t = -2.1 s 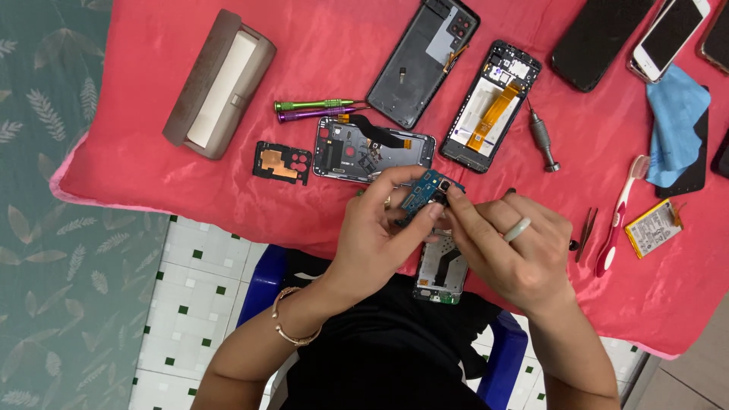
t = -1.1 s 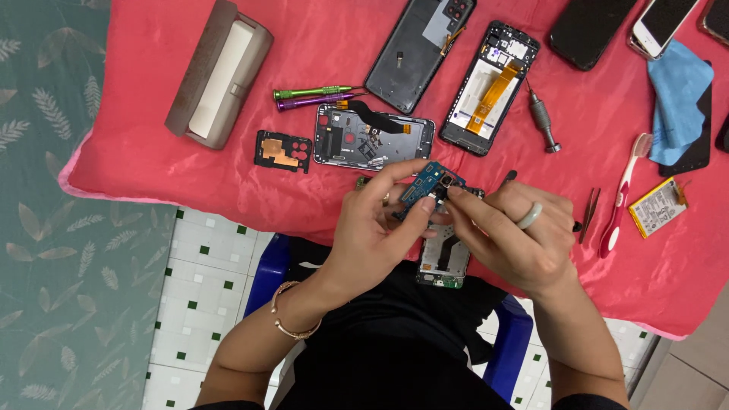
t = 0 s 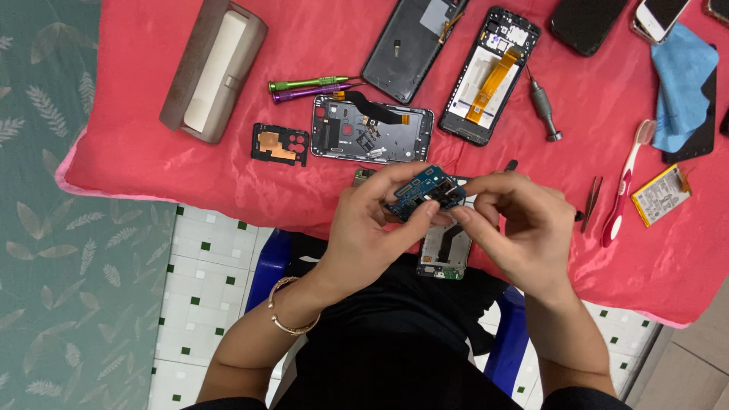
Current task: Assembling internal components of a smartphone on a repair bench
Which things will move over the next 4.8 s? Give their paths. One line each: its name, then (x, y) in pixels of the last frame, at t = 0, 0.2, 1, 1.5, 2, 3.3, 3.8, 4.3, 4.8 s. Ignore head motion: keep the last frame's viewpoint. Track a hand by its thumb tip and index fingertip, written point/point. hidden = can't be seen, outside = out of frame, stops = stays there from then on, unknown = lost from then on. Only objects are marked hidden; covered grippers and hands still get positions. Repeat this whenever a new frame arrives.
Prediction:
blue phone circuit board: (426, 191) (426, 192) (419, 190) (414, 191) (367, 170) (382, 159) (407, 174) (414, 178) (420, 180)
small camera module: (396, 48) (396, 48) (396, 48) (396, 48) (392, 37) (404, 157) (423, 176) (434, 186) (442, 186)
left hand: (435, 204)/(431, 167) (436, 208)/(432, 170) (432, 206)/(431, 182) (428, 203)/(426, 186) (376, 174)/(380, 165) (386, 175)/(391, 164) (412, 190)/(419, 166) (421, 194)/(423, 168) (433, 192)/(434, 174)
right hand: (455, 204)/(467, 189) (455, 203)/(464, 201) (449, 197)/(452, 191) (440, 187)/(440, 182) (409, 52)/(400, 30) (420, 167)/(417, 158) (432, 189)/(425, 190) (439, 190)/(435, 180) (444, 191)/(444, 188)

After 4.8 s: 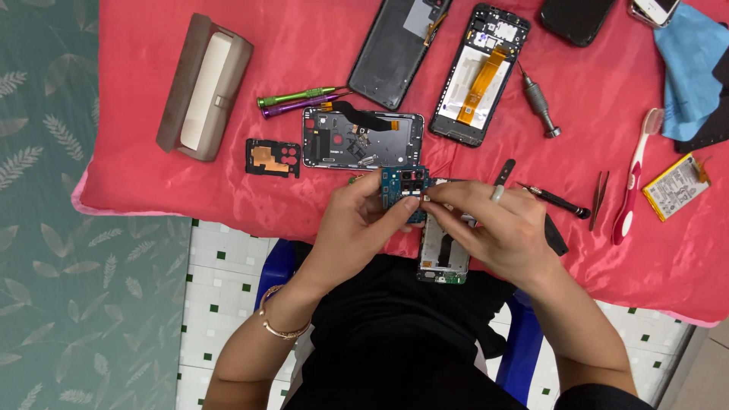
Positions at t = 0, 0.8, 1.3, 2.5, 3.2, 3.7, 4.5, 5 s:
blue phone circuit board: (404, 190) (406, 192) (402, 192) (423, 197) (420, 185) (422, 189) (411, 190) (410, 165)
left hand: (418, 202)/(420, 183) (419, 202)/(422, 186) (416, 207)/(420, 192) (431, 205)/(436, 194) (431, 194)/(435, 177) (436, 200)/(437, 192) (421, 198)/(426, 181) (423, 172)/(425, 166)
right hand: (428, 200)/(427, 197) (435, 199)/(432, 201) (441, 204)/(440, 193) outside outside outside outside outside

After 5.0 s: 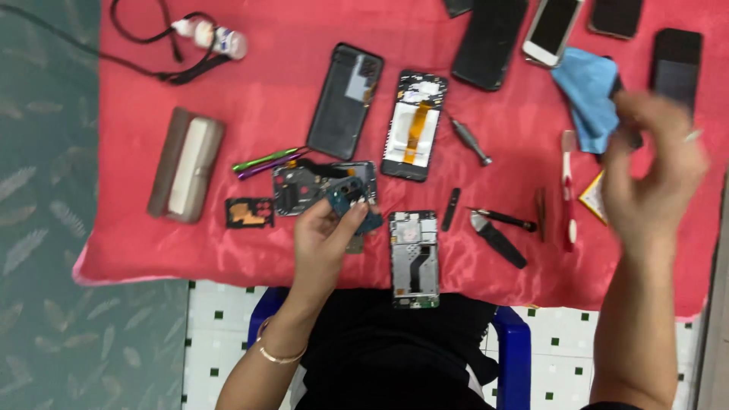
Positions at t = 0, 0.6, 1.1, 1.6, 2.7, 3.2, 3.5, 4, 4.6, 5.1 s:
blue phone circuit board: (353, 203) (359, 216) (353, 217) (322, 221) (312, 193) (368, 198) (375, 197) (389, 215) (393, 241) (362, 214)
left hand: (364, 207)/(366, 203) (360, 220)/(370, 218) (353, 224)/(353, 210) (317, 232)/(312, 202) (301, 202)/(287, 180) (357, 208)/(346, 178) (360, 211)/(349, 173) (370, 230)/(362, 193) (386, 269)/(379, 214) (358, 238)/(346, 193)
right hand: (629, 132)/(622, 98) (428, 244)/(422, 228) (401, 264)/(395, 243) (284, 381)/(270, 329) unknown

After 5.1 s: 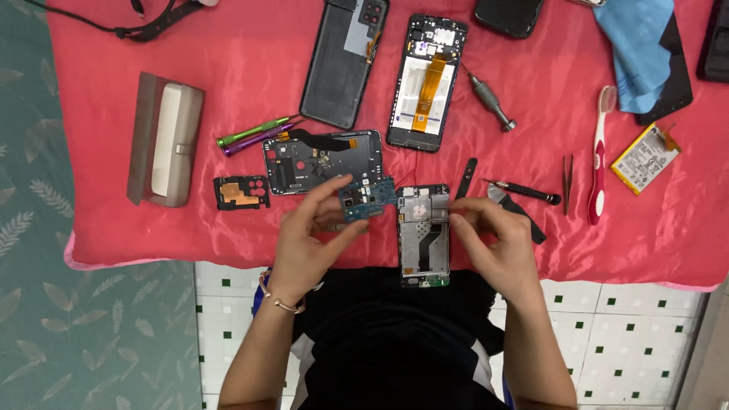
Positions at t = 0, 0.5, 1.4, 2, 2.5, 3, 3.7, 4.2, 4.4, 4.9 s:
blue phone circuit board: (367, 198) (347, 179) (305, 166) (300, 167) (290, 169) (266, 179) (287, 177) (281, 177) (278, 179) (274, 182)
left hand: (364, 226)/(348, 174) (346, 209)/(326, 161) (309, 194)/(283, 151) (304, 193)/(277, 151) (291, 199)/(263, 158) (266, 207)/(233, 171) (287, 206)/(258, 165) (283, 206)/(256, 167) (280, 207)/(253, 170) (276, 208)/(249, 170)
right hand: (451, 216)/(448, 204) (453, 213)/(453, 199) outside outside outside (659, 124)/(641, 94) outside outside outside outside

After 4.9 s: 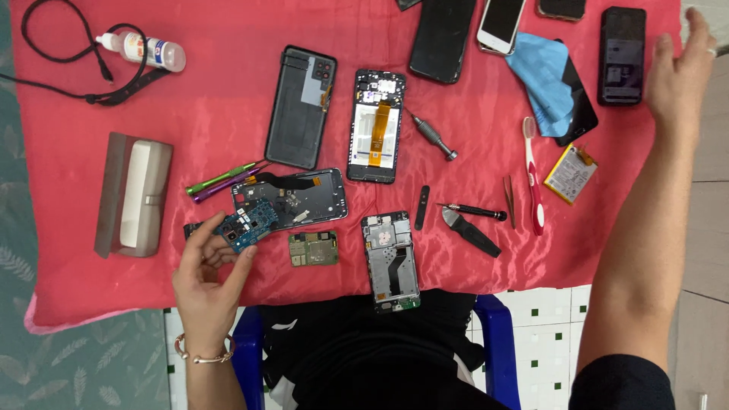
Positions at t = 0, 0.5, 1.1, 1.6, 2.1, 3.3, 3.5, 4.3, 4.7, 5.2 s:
blue phone circuit board: (247, 224) (259, 218) (274, 129) (282, 118) (295, 130) stops
green phone motherboard: (313, 248) (313, 248) (313, 248) (313, 248) (313, 248) (313, 248) (317, 248) (314, 251) (334, 249) (354, 238)
left hand: (251, 248)/(223, 215) (257, 241)/(230, 205) (267, 159)/(259, 114) (274, 135)/(262, 126) (262, 140)/(278, 103) (300, 266)/(291, 234) (301, 269)/(292, 235) (308, 278)/(298, 252) (352, 275)/(345, 261) (311, 266)/(308, 253)

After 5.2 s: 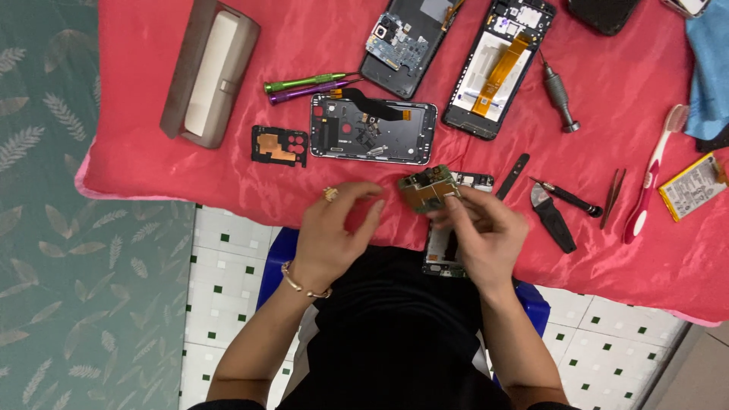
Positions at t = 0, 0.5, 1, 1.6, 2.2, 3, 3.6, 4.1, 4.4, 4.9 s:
green phone motherboard: (429, 189) (419, 205) (413, 221) (416, 224) (418, 227) (419, 221) (414, 210) (426, 219) (427, 219) (434, 217)
black flex ribbon cable: (372, 107) (372, 107) (372, 107) (372, 107) (372, 107) (346, 87) (242, 92) (268, 93) (283, 99) (316, 107)
left hand: (384, 207)/(386, 192) (396, 206)/(399, 186) (404, 224)/(407, 207) (405, 230)/(407, 211) (339, 146)/(345, 126) (332, 90)/(328, 90) (204, 120)/(202, 95) (234, 125)/(230, 100) (250, 129)/(246, 106) (284, 132)/(290, 117)
right hand: (446, 203)/(449, 192) (445, 216)/(443, 201) (423, 218)/(427, 199) (425, 220)/(425, 213) (426, 231)/(421, 229) (425, 224)/(423, 226) (426, 225)/(420, 221) (446, 231)/(435, 222) (450, 232)/(438, 223) (457, 230)/(443, 220)

